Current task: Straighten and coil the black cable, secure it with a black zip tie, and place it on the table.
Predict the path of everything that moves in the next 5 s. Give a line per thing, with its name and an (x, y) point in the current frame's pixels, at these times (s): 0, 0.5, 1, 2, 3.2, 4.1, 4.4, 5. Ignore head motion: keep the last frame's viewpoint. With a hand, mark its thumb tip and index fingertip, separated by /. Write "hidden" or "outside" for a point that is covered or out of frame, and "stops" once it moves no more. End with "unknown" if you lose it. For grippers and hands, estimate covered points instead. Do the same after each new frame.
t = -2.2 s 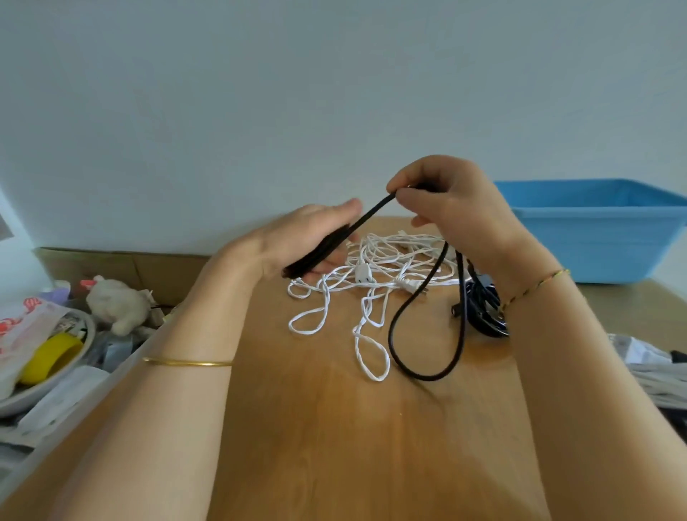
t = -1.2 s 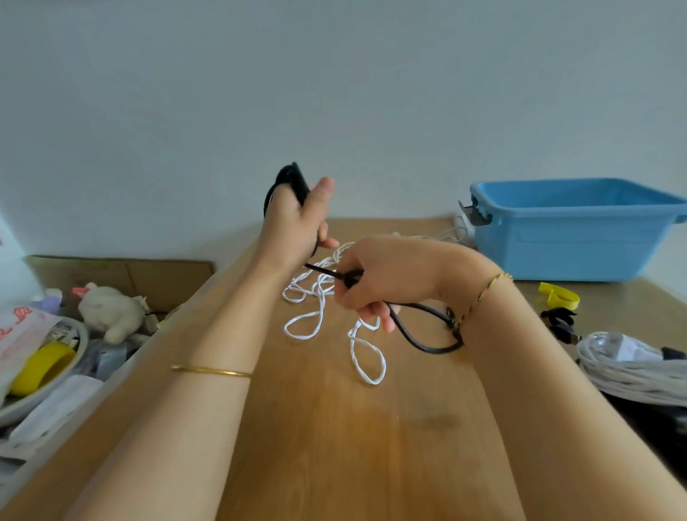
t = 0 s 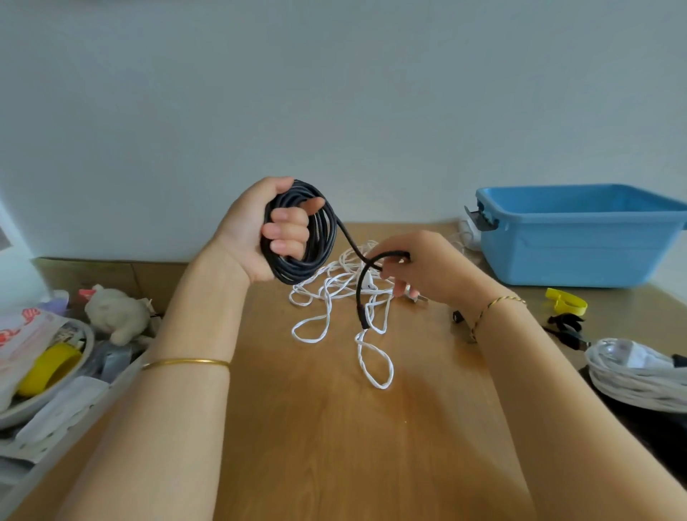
black cable: (301, 232) (310, 224) (303, 221) (356, 275) (430, 266) (463, 263) (455, 260) (347, 244)
black cable tie: (566, 320) (566, 320) (566, 320) (566, 320) (566, 320) (565, 323) (565, 322) (418, 234)
left hand: (298, 182)/(321, 201) (313, 175)/(342, 192) (282, 164)/(304, 176) (372, 219)/(376, 263) (425, 203)/(427, 232) (459, 207)/(459, 225) (451, 204)/(449, 220) (314, 191)/(324, 217)
right hand: (393, 269)/(365, 259) (348, 268)/(350, 288) (345, 331)/(346, 326) (367, 221)/(365, 221) (458, 235)/(441, 204) (581, 309)/(560, 311) (578, 305)/(579, 311) (429, 229)/(406, 229)

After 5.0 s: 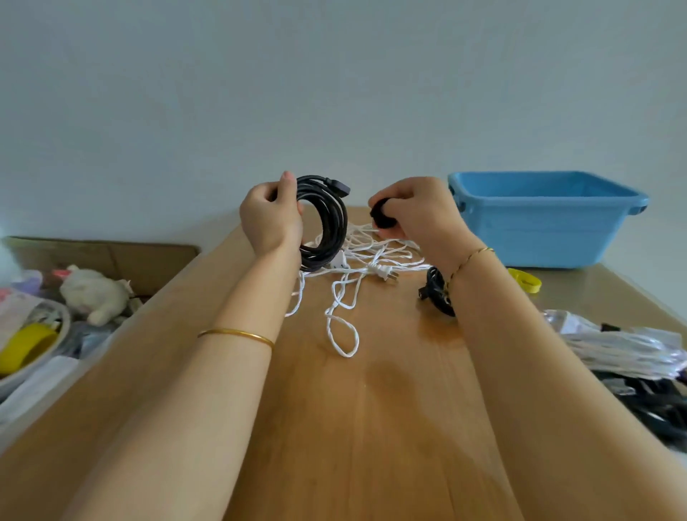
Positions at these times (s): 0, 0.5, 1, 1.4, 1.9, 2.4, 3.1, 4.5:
black cable: (316, 222) (344, 226) (346, 221) (326, 218) (327, 218) (329, 218) (335, 221) (340, 224)
black cable tie: (381, 213) (349, 214) (354, 214) (340, 205) (335, 208) (339, 209) (348, 215) (348, 207)
left hand: (283, 170)/(292, 195) (337, 168)/(337, 195) (357, 188)/(346, 195) (321, 192)/(319, 196) (324, 200)/(322, 193) (334, 199)/(334, 183) (340, 207)/(335, 209) (338, 210)/(343, 203)
right hand: (392, 209)/(370, 208) (352, 207)/(361, 200) (359, 197)/(352, 198) (334, 221)/(334, 193) (356, 206)/(355, 202) (359, 212)/(346, 200) (359, 212)/(355, 194) (364, 201)/(362, 206)

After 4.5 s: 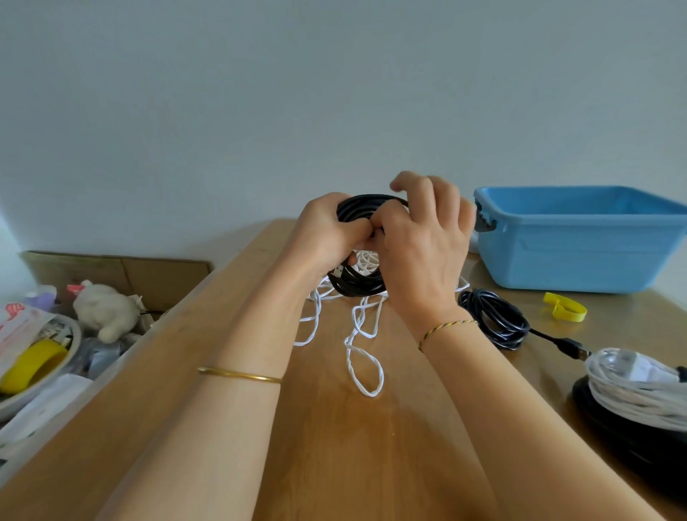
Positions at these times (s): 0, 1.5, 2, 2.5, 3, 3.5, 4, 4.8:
black cable: (365, 245) (362, 244) (360, 250) (367, 257) (369, 262) (380, 258) (386, 260) (389, 250)
black cable tie: (375, 227) (376, 191) (368, 204) (378, 212) (390, 208) (406, 198) (411, 206) (409, 214)
left hand: (361, 229)/(367, 222) (374, 213)/(364, 180) (359, 203)/(365, 192) (368, 210)/(378, 206) (371, 206)/(380, 208) (388, 213)/(392, 205) (397, 245)/(395, 212) (406, 230)/(398, 197)
right hand: (391, 220)/(390, 226) (382, 215)/(386, 211) (379, 211)/(380, 209) (384, 205)/(387, 207) (384, 204)/(384, 203) (393, 203)/(396, 197) (400, 209)/(399, 200) (404, 192)/(414, 210)

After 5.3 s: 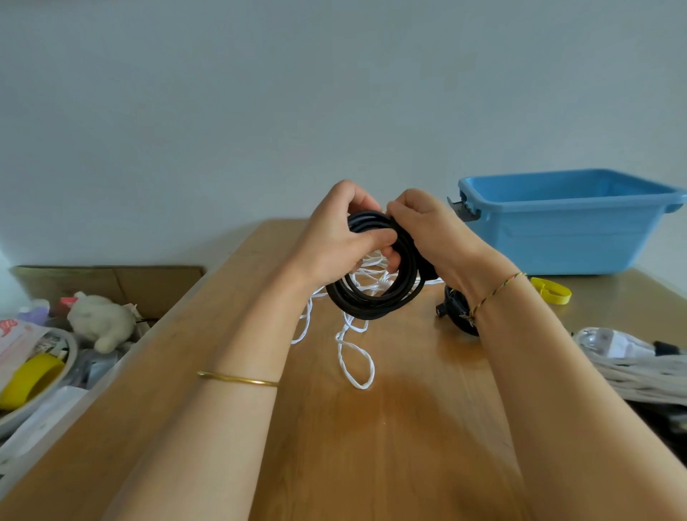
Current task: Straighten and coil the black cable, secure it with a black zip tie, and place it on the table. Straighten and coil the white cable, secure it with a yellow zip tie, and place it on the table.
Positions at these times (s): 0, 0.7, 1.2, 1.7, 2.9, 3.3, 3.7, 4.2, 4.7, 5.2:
black cable: (376, 265) (501, 320) (514, 383) (485, 389) stops
black cable tie: (393, 223) (486, 271) (487, 341) hidden hidden hidden hidden hidden hidden hidden
white cable: (356, 295) (356, 295) (356, 295) (350, 311) (337, 258) (331, 252) (315, 301) (332, 302) (324, 303) (341, 295)
left hand: (388, 232)/(373, 212) (472, 272)/(483, 273) (384, 304)/(400, 312) (294, 269)/(315, 274) (269, 272)/(266, 270) (297, 138)/(306, 133) (299, 153)/(284, 123) (323, 223)/(328, 236) (285, 201)/(283, 185) (311, 214)/(316, 184)
right hand: (387, 205)/(386, 218) (494, 277)/(485, 275) (494, 337)/(500, 316) (371, 296)/(383, 306) (344, 94)/(352, 97) outside (350, 121)/(324, 159) (369, 181)/(357, 197) (321, 281)/(320, 295) (340, 240)/(346, 248)

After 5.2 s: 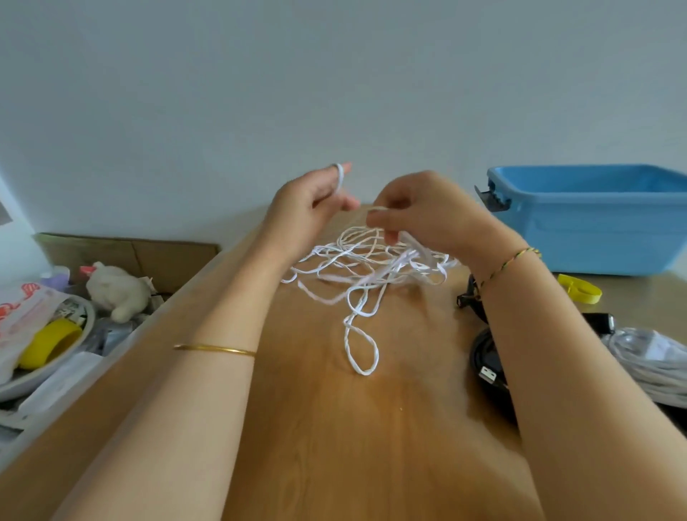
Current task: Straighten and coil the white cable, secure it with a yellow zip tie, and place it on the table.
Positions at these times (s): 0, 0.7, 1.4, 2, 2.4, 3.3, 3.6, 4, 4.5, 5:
white cable: (370, 271) (364, 273) (366, 276) (358, 276) (360, 285) (372, 268) (364, 270) (367, 274) (343, 286) (361, 281)
left hand: (335, 192)/(342, 161) (320, 171)/(339, 189) (319, 197)/(334, 217) (298, 161)/(313, 148) (303, 170)/(311, 140) (288, 129)/(314, 135) (275, 128)/(307, 143) (320, 154)/(341, 173) (266, 151)/(274, 149) (351, 188)/(342, 222)
right hand: (365, 219)/(371, 228) (386, 245)/(387, 241) (390, 180)/(394, 191) (356, 254)/(350, 262) (341, 250)/(343, 261) (418, 210)/(412, 220) (419, 240)/(407, 240) (393, 180)/(378, 190) (326, 269)/(312, 273) (358, 209)/(356, 210)

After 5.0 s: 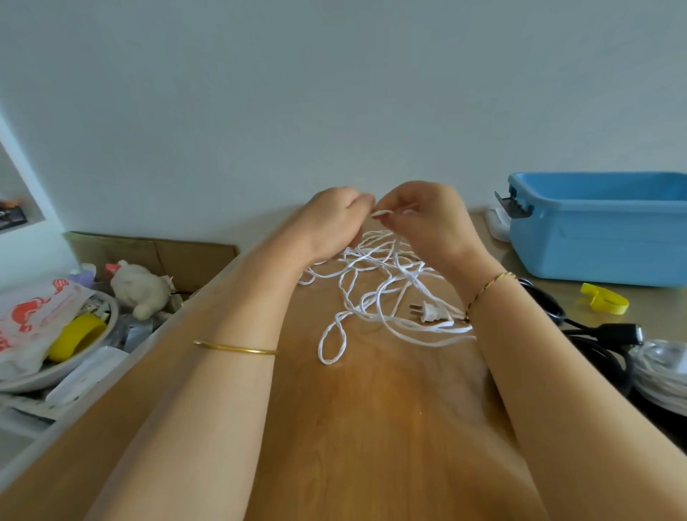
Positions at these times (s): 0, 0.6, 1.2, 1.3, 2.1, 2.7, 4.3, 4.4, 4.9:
white cable: (381, 285) (370, 275) (364, 265) (370, 265) (376, 279) (369, 280) (375, 271) (374, 271) (380, 269)
left hand: (373, 193)/(363, 226) (329, 159)/(332, 193) (233, 145)/(259, 159) (228, 146)/(255, 158) (338, 172)/(344, 185) (251, 161)/(266, 157) (352, 191)/(352, 203) (352, 189)/(348, 202) (347, 199)/(346, 213)
right hand: (379, 213)/(378, 215) (389, 220)/(388, 206) (419, 237)/(410, 251) (435, 248)/(431, 257) (377, 196)/(379, 200) (340, 264)/(332, 273) (387, 218)/(386, 228) (387, 196)/(393, 214) (416, 200)/(405, 212)

